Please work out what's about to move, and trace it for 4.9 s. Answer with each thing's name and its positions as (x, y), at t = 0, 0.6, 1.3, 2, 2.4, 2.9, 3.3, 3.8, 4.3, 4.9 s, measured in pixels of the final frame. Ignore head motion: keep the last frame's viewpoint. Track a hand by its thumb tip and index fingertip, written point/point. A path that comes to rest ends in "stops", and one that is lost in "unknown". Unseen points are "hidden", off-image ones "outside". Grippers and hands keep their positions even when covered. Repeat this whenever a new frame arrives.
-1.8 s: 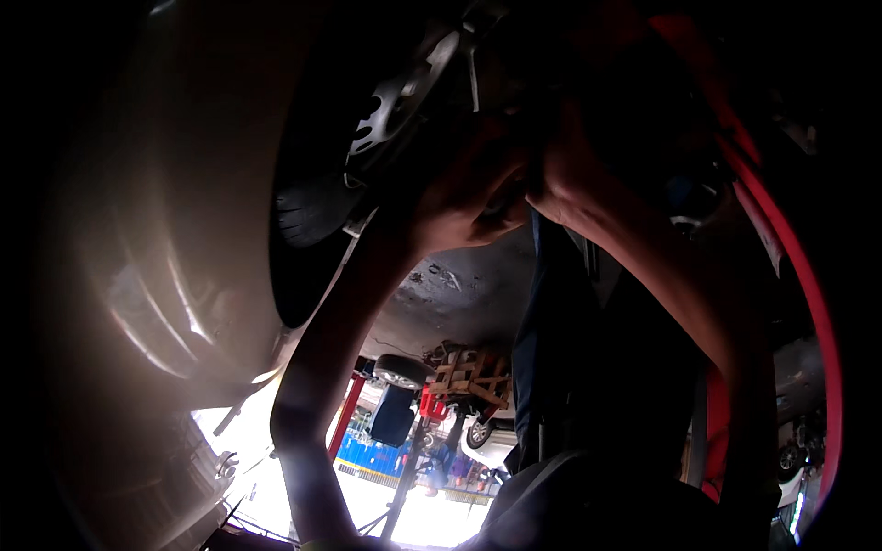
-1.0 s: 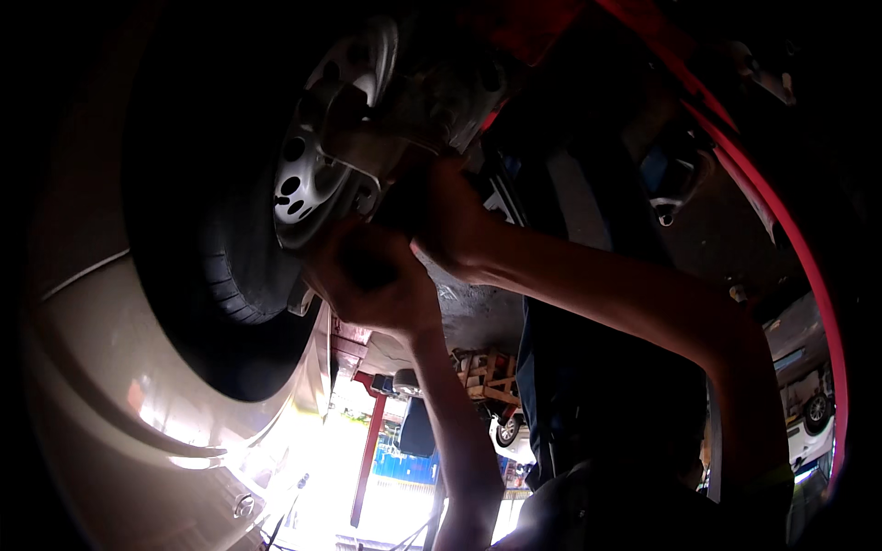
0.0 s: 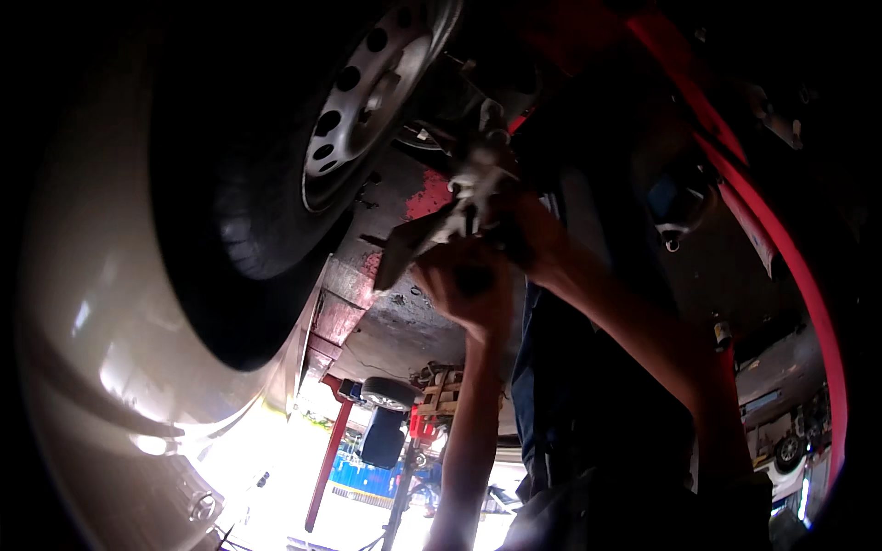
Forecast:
metal wheel alignment clamp with target plate: (475, 200) (478, 206) (498, 202) (502, 185) (491, 164) (470, 170) (460, 149) (452, 166) (443, 161) (441, 157)
left hand: (474, 247)/(462, 242) (417, 256)/(461, 222) (470, 248)/(487, 231) (481, 230)/(497, 228) (455, 221)/(474, 198) (419, 242)/(439, 218) (407, 223)/(425, 204) (387, 219)/(414, 197) (395, 212)/(419, 192) (388, 198)/(418, 187)
right hand: (480, 203)/(475, 183) (515, 209)/(508, 193) (520, 205)/(512, 194) (545, 163)/(537, 162) (520, 151)/(520, 143) (484, 164)/(477, 150) (461, 152)/(462, 143) (467, 139)/(454, 130) (440, 128)/(443, 128) (457, 128)/(451, 114)

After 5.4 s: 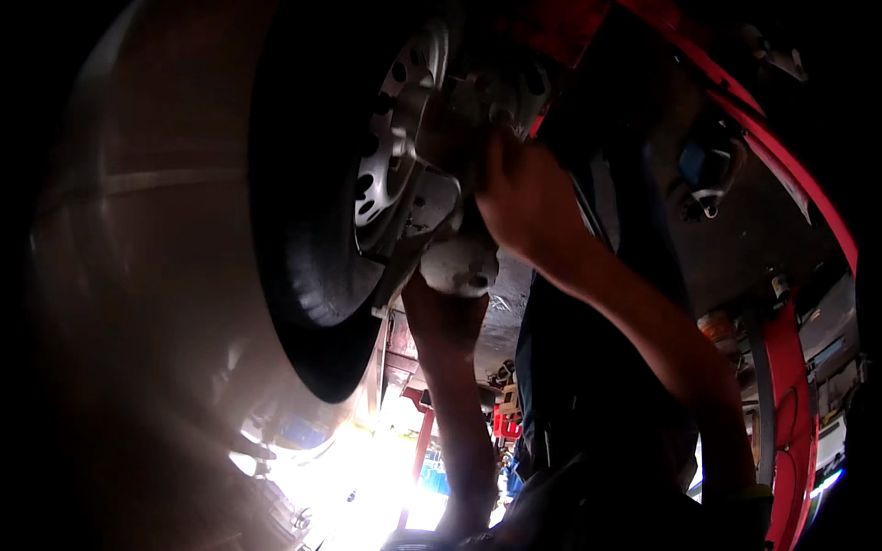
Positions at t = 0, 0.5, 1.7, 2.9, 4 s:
left hand: (480, 262)/(451, 234) (442, 287)/(425, 270) (507, 336)/(438, 323) (503, 271)/(396, 270) (446, 286)/(400, 251)
right hand: (483, 171)/(490, 152) (484, 156)/(464, 101) (504, 164)/(463, 99) (509, 168)/(488, 117) (494, 161)/(473, 133)

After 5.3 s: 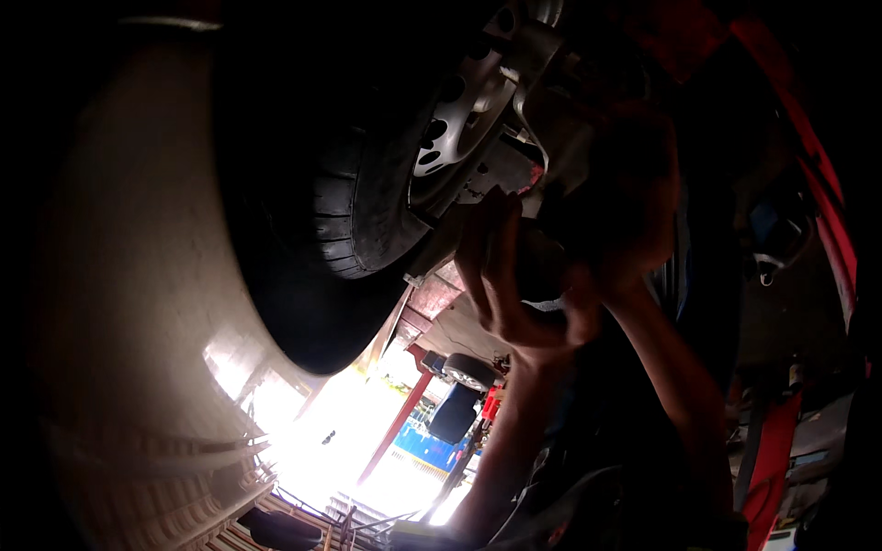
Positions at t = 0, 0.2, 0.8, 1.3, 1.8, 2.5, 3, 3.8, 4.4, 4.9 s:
metal wheel alignment clamp with target plate: (558, 158) (565, 147) (557, 150) (568, 147) (566, 141) (563, 143) (567, 148) (572, 151) (573, 143) (567, 150)
left hand: (557, 253)/(501, 205) (496, 256)/(465, 220) (474, 257)/(463, 228) (538, 233)/(499, 198) (552, 261)/(527, 278) (544, 221)/(519, 208) (587, 266)/(600, 275) (539, 225)/(519, 205) (572, 246)/(575, 218) (565, 238)/(515, 182)
right hand: (635, 176)/(604, 106) (642, 188)/(612, 120) (569, 230)/(576, 158) (577, 246)/(599, 170) (613, 283)/(618, 197) (577, 254)/(609, 166) (555, 250)/(584, 181) (553, 250)/(585, 177) (550, 266)/(602, 185) (534, 219)/(585, 171)

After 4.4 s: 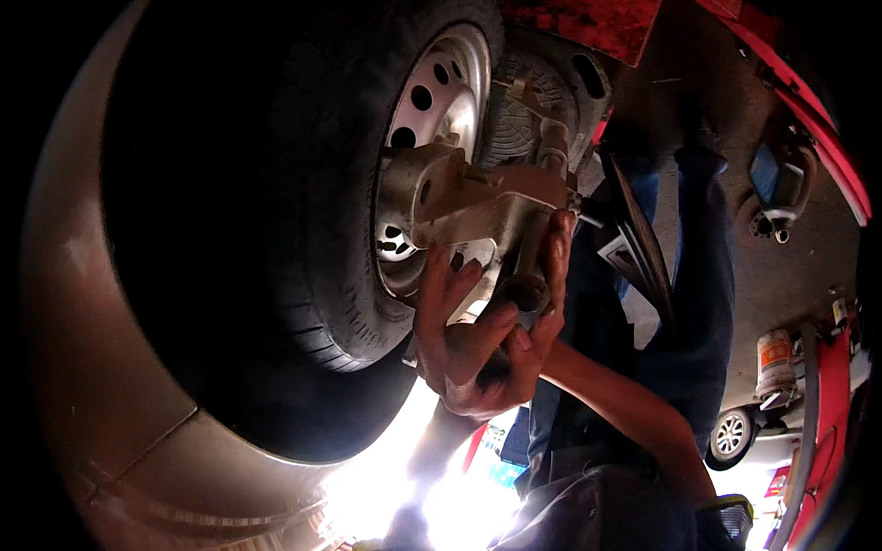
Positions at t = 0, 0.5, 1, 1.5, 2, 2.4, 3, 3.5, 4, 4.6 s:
metal wheel alignment clamp with target plate: (507, 214) (511, 208) (511, 202) (508, 209) (502, 201) (503, 202) (505, 180) (509, 210) (502, 207) (495, 204)
left hand: (519, 322)/(507, 305) (519, 309)/(456, 277) (497, 306)/(492, 286) (531, 325)/(540, 308) (516, 308)/(498, 272) (524, 304)/(473, 287) (496, 294)/(478, 269) (533, 289)/(507, 266) (493, 254)/(441, 227) (610, 305)/(551, 306)
right hand: (520, 329)/(555, 237) (503, 282)/(538, 224) (519, 306)/(553, 225) (511, 302)/(546, 230) (545, 314)/(542, 223) (560, 303)/(531, 213) (537, 285)/(529, 207) (521, 294)/(531, 232) (544, 211)/(525, 149) (542, 178)/(518, 123)

